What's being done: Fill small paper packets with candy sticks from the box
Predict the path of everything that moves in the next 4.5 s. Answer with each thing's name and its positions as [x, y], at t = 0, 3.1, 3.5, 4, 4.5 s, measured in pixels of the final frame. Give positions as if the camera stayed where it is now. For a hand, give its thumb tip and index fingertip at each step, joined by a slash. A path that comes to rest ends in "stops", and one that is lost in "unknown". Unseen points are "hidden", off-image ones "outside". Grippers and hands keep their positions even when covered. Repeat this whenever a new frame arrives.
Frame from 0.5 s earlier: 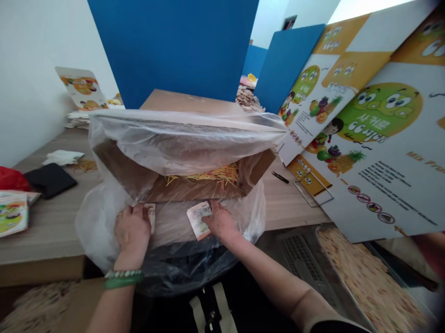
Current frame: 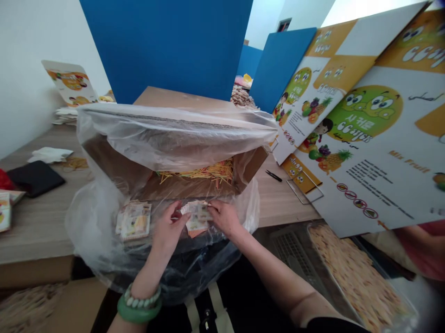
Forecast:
small printed paper packet: [195, 214] [188, 210] [192, 194] [185, 209] [183, 211]
left hand: [191, 212]/[185, 204] [193, 207]/[191, 201] [197, 194]/[194, 185] [190, 206]/[187, 202] [189, 209]/[187, 205]
right hand: [208, 208]/[206, 213] [205, 188]/[202, 184] [194, 196]/[190, 195] [204, 182]/[199, 182] [208, 169]/[205, 170]

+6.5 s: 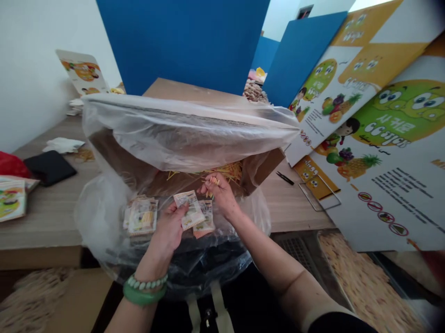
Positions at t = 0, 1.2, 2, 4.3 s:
small printed paper packet: [189, 209] [186, 211] [186, 215] [141, 216]
small bunch of yellow candy sticks: [212, 183] [189, 201] [187, 206] hidden
left hand: [195, 202]/[191, 199] [192, 221]/[190, 220] [195, 223]/[193, 218] [169, 215]/[172, 209]
right hand: [207, 182]/[207, 182] [186, 188]/[190, 194] [184, 196]/[187, 200] [225, 173]/[227, 165]

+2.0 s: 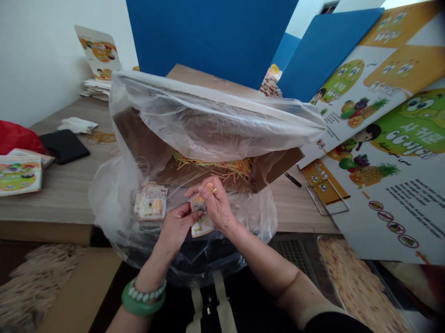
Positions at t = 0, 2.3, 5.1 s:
small printed paper packet: [197, 204] [153, 201] [151, 201]
left hand: [207, 213]/[203, 209] [180, 203]/[183, 197] [197, 209]/[202, 206]
right hand: [201, 186]/[201, 190] [235, 168]/[237, 160] [225, 166]/[220, 161]

